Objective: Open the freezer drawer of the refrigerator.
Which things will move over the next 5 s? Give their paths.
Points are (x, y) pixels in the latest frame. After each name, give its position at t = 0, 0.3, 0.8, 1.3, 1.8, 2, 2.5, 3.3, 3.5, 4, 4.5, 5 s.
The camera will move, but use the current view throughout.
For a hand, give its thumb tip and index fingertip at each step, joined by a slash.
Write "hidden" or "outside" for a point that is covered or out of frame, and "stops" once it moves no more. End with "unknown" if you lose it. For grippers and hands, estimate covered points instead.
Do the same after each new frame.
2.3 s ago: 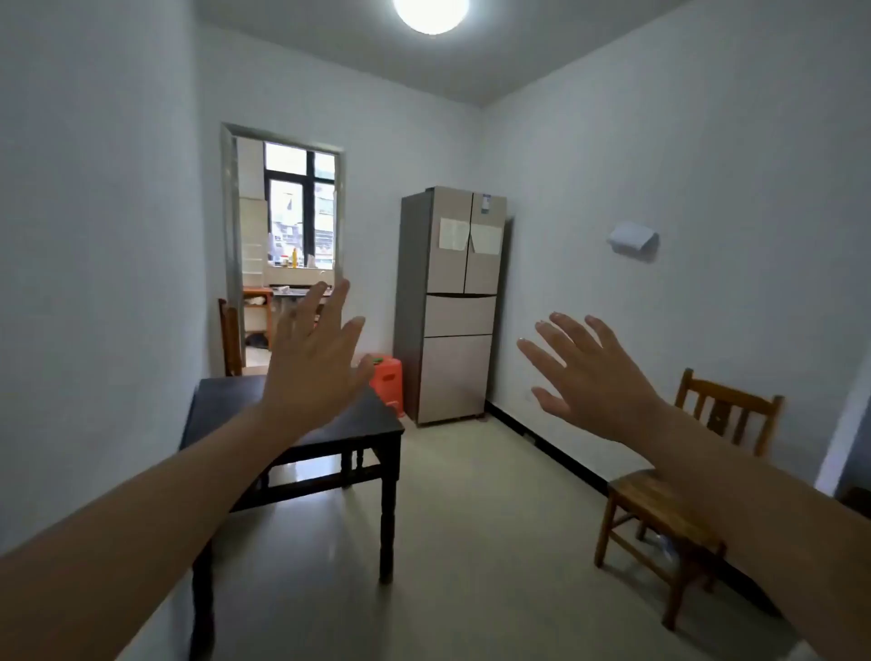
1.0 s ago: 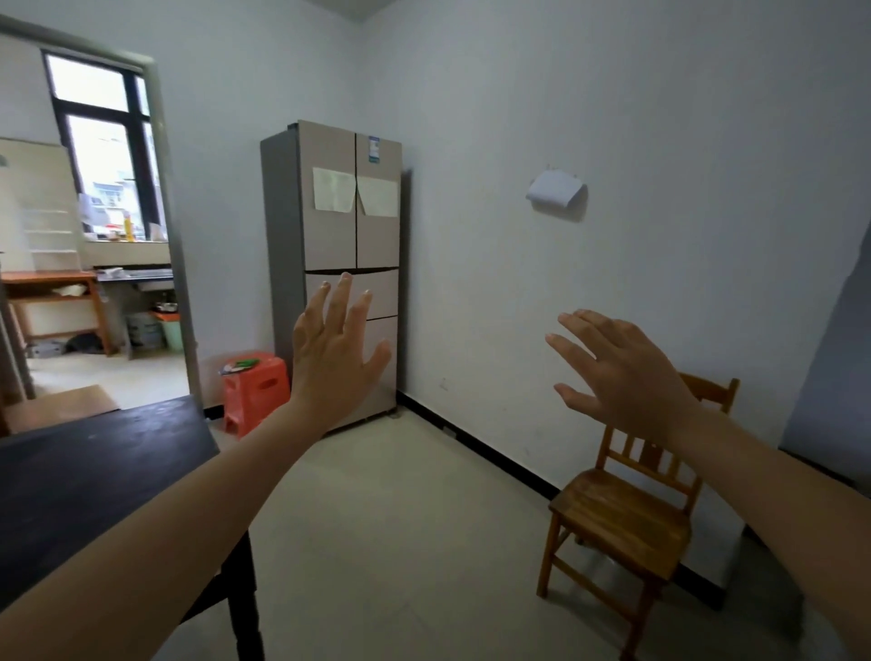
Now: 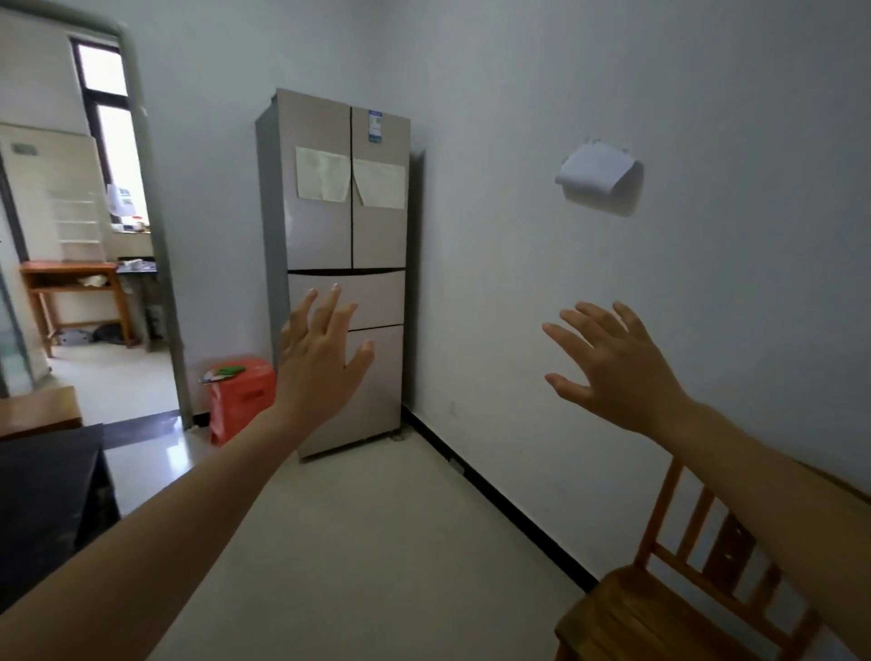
left hand: (371, 342)/(352, 316) (355, 345)/(332, 329) (345, 298)/(323, 288) (355, 302)/(341, 293) (346, 311)/(331, 304) (338, 305)/(322, 301) (323, 297)/(312, 296) (296, 293)/(287, 291) (288, 292)/(279, 289) (291, 288)/(286, 285) stops
right hand: (551, 371)/(556, 331) (502, 351)/(508, 338) (445, 318)/(450, 312) (431, 312)/(426, 291) (399, 317)/(392, 296) (387, 308)/(381, 288) (360, 293)/(359, 277) (333, 288)/(328, 277) (328, 295)/(326, 287) (322, 294)/(320, 285) (316, 285)/(318, 276) (322, 286)/(320, 277)

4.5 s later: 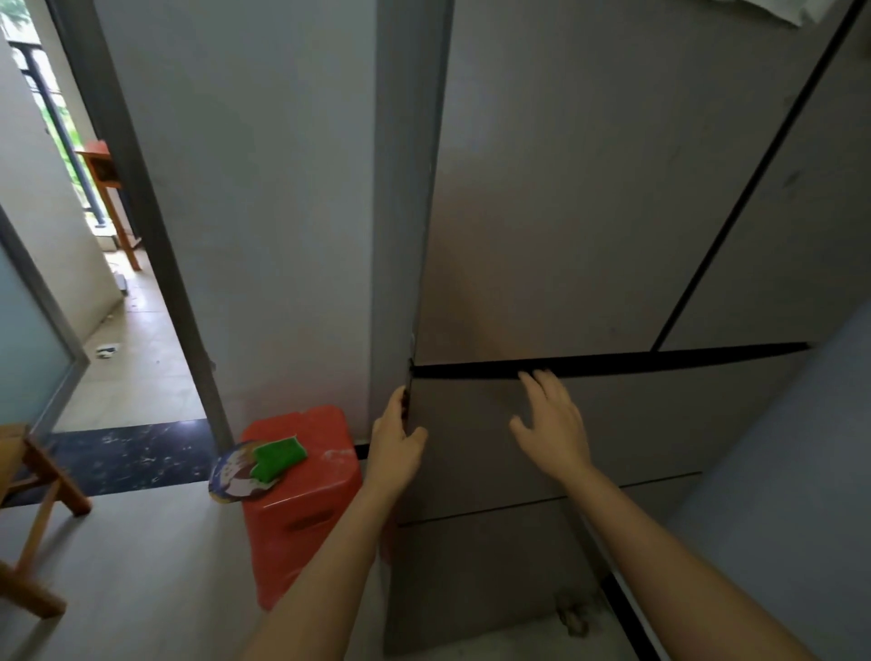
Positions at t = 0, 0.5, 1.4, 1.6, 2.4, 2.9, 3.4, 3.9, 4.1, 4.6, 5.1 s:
refrigerator freezer door: (596, 436) (610, 456) (642, 506) (678, 566) outside outside outside outside (764, 481) stops
left hand: (420, 430)/(411, 386) (433, 462)/(424, 414) (577, 558)/(620, 539) outside outside outside outside outside/(823, 637) outside outside (506, 506)/(506, 503)
right hand: (513, 408)/(523, 362) (539, 436)/(537, 382) (700, 522)/(662, 505) (783, 643)/(762, 576) outside outside outside outside outside (825, 606)/(798, 575) (694, 468)/(687, 445)

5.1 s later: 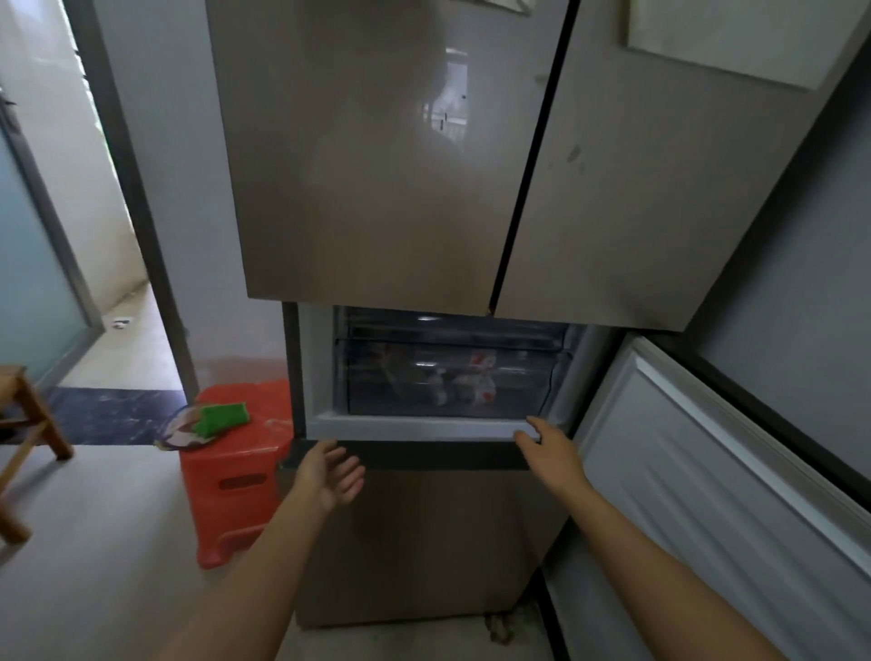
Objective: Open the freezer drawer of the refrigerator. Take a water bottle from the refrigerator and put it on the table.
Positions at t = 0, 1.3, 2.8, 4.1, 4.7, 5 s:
clear plastic freezer drawer: (452, 368) (446, 384) (472, 465) stops
water bottle with red and white label: hidden hidden (477, 433) (449, 418) (451, 414) (491, 411)
left hand: (341, 445)/(353, 448) (386, 355)/(396, 348) (391, 544)/(388, 501) (349, 430)/(350, 425) (386, 409)/(383, 403) (407, 376)/(384, 367)
right hand: (516, 428)/(527, 414) (510, 342)/(512, 358) (574, 529)/(576, 502) (489, 414)/(486, 408) (482, 428)/(483, 387) (521, 419)/(519, 366)

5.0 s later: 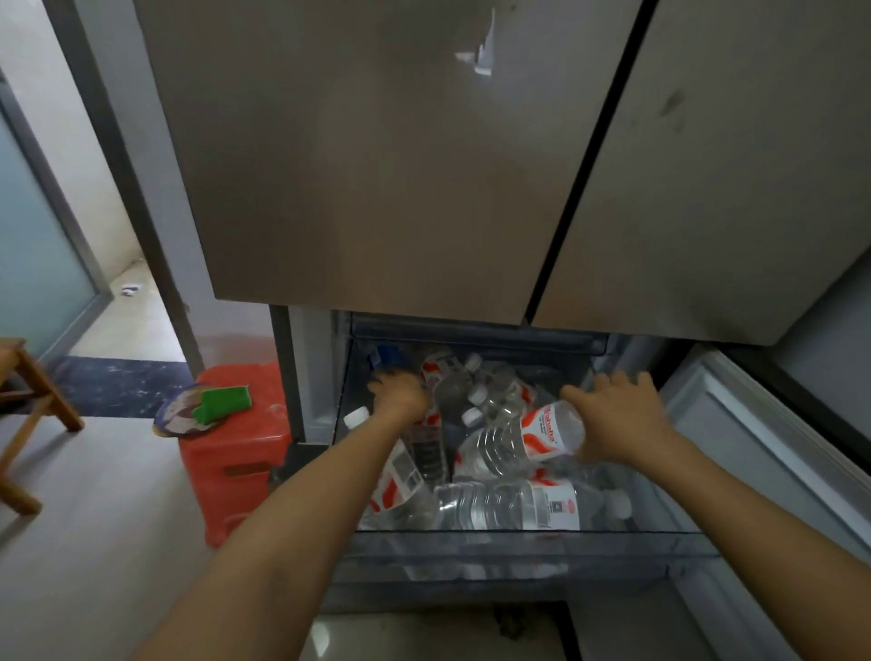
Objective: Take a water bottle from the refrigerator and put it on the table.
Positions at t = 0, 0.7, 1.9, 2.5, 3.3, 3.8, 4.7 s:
water bottle with blue label: (392, 368) (424, 406) (423, 530) (347, 535) (158, 495) outside hidden
water bottle with red and white label: (521, 440) (531, 447) (551, 443) (504, 429) (447, 423) (378, 623) hidden
left hand: (419, 385)/(393, 371) (454, 384)/(448, 405) (469, 584)/(434, 476) (378, 572)/(363, 478) (215, 516)/(162, 424) outside unknown
right hand: (559, 453)/(557, 383) (571, 462)/(571, 395) (544, 463)/(600, 406) (485, 443)/(516, 383) (434, 415)/(477, 299) (358, 660)/(350, 490) unknown

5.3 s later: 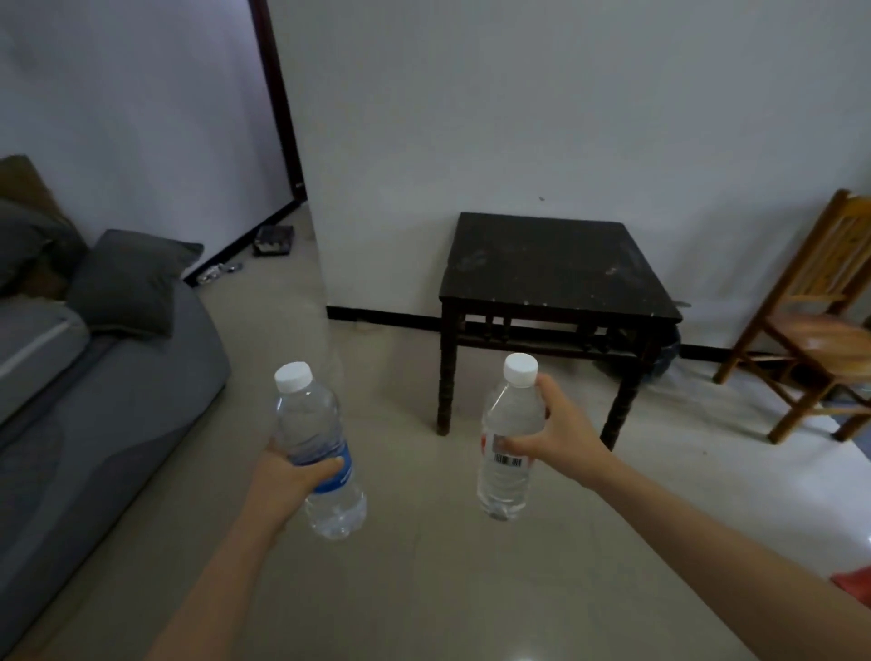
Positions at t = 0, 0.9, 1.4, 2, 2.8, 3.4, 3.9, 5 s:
water bottle with blue label: (320, 452) (273, 317) (263, 251) (320, 227) (380, 189) (429, 194) (464, 191) (491, 197)
water bottle with red and white label: (510, 438) (385, 298) (359, 246) (392, 237) (439, 195) (468, 209) (504, 209) (519, 197)
left hand: (346, 468)/(329, 427) (294, 314)/(278, 303) (277, 247)/(267, 241) (328, 229)/(321, 214) (384, 188)/(382, 181) (431, 190)/(432, 188) (467, 189)/(468, 183) (494, 196)/(491, 192)
right hand: (495, 443)/(511, 379) (370, 294)/(377, 257) (343, 241)/(356, 213) (377, 226)/(395, 208) (428, 185)/(443, 173) (459, 198)/(478, 189) (494, 198)/(513, 190) (512, 186)/(529, 182)

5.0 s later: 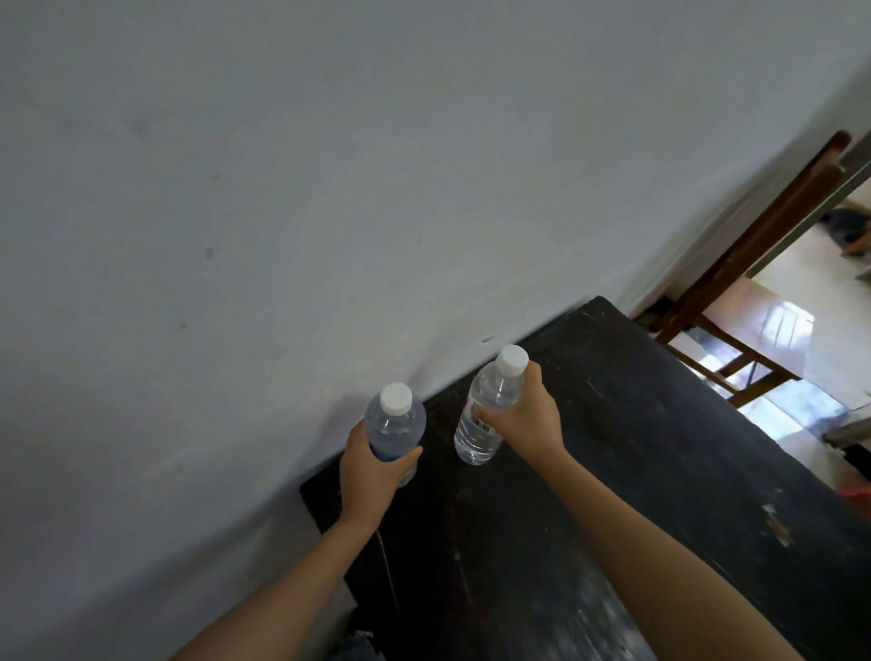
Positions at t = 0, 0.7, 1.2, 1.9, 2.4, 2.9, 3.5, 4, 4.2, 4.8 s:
water bottle with blue label: (396, 432) (403, 415) (402, 413) (401, 415) (401, 415) (401, 415) hidden hidden hidden hidden
water bottle with red and white label: (489, 406) (464, 381) (465, 380) (465, 380) (465, 380) (465, 380) hidden hidden hidden hidden
left hand: (421, 448)/(384, 414) (427, 432)/(386, 398) (429, 443)/(388, 413) (384, 556)/(354, 510) (467, 615)/(463, 530) outside unknown
right hand: (473, 407)/(509, 364) (447, 381)/(482, 345) (484, 438)/(514, 383) (529, 600)/(547, 538) outside outside unknown

